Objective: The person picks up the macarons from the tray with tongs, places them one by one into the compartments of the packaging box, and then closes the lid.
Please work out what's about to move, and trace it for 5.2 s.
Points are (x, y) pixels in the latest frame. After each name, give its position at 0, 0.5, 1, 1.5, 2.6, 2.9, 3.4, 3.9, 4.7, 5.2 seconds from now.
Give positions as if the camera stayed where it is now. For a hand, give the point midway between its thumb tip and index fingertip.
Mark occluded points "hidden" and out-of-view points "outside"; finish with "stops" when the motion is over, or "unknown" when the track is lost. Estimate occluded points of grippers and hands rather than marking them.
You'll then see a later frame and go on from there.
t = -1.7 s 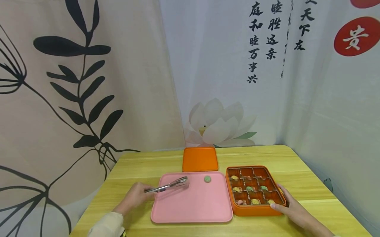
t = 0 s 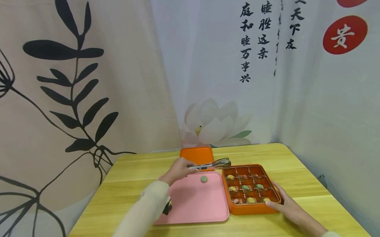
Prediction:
metal tongs: (208, 165) (223, 164) (223, 163) (215, 160) (181, 181) (182, 181) stops
green macaron: (225, 163) (239, 161) (242, 175) stops
left hand: (194, 172) (208, 170) (208, 169) (201, 167) (170, 185) stops

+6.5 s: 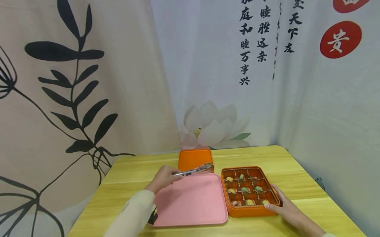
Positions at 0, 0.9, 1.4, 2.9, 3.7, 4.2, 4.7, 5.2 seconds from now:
metal tongs: (192, 172) (227, 167) (237, 167) (192, 156) (148, 161) (130, 170) (107, 183) (98, 194)
green macaron: (208, 167) (243, 164) (254, 179) stops
left hand: (179, 178) (211, 172) (222, 174) (183, 165) (146, 167) (126, 177) (102, 191) (92, 204)

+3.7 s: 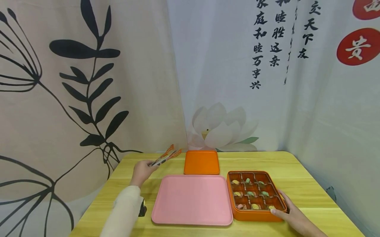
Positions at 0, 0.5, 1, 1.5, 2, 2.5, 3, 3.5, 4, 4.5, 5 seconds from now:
metal tongs: (162, 159) (143, 167) (121, 178) (112, 188) (111, 192) stops
left hand: (154, 164) (134, 173) (111, 185) (101, 197) (100, 196) (115, 178) (140, 164) (162, 160) (173, 158) (174, 156) (175, 154)

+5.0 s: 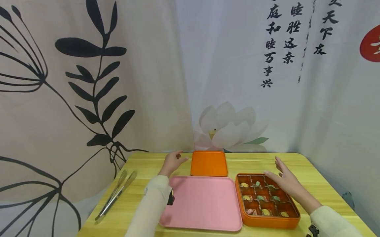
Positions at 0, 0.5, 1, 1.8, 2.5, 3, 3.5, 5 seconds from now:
orange box lid: (209, 164) (209, 164) (209, 164) (209, 162) (208, 162) (208, 162) (206, 161) (220, 162)
left hand: (182, 155) (186, 156) (189, 159) (191, 164) (190, 165) (189, 163) (185, 162) (197, 159)
right hand: (266, 163) (236, 152) (221, 156) (221, 162) (221, 164) (221, 163) (222, 163) (237, 161)

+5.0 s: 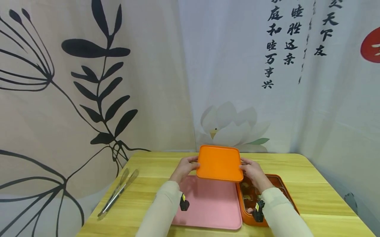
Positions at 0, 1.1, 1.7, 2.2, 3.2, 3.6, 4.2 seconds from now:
orange box lid: (220, 163) (228, 156) (228, 152) (233, 152) (243, 159) (243, 161) (252, 166)
left hand: (197, 160) (204, 154) (205, 152) (209, 153) (215, 158) (218, 160) (226, 166)
right hand: (236, 162) (244, 153) (245, 152) (249, 154) (261, 159) (264, 160) (270, 170)

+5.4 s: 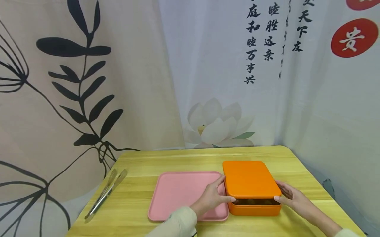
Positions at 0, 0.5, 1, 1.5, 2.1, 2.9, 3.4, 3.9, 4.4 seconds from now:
left hand: (227, 185) (229, 191) (227, 189) (227, 189) (225, 174) (225, 175) (226, 181) stops
right hand: (271, 187) (273, 193) (272, 193) (271, 195) (262, 175) (260, 174) (265, 181) stops

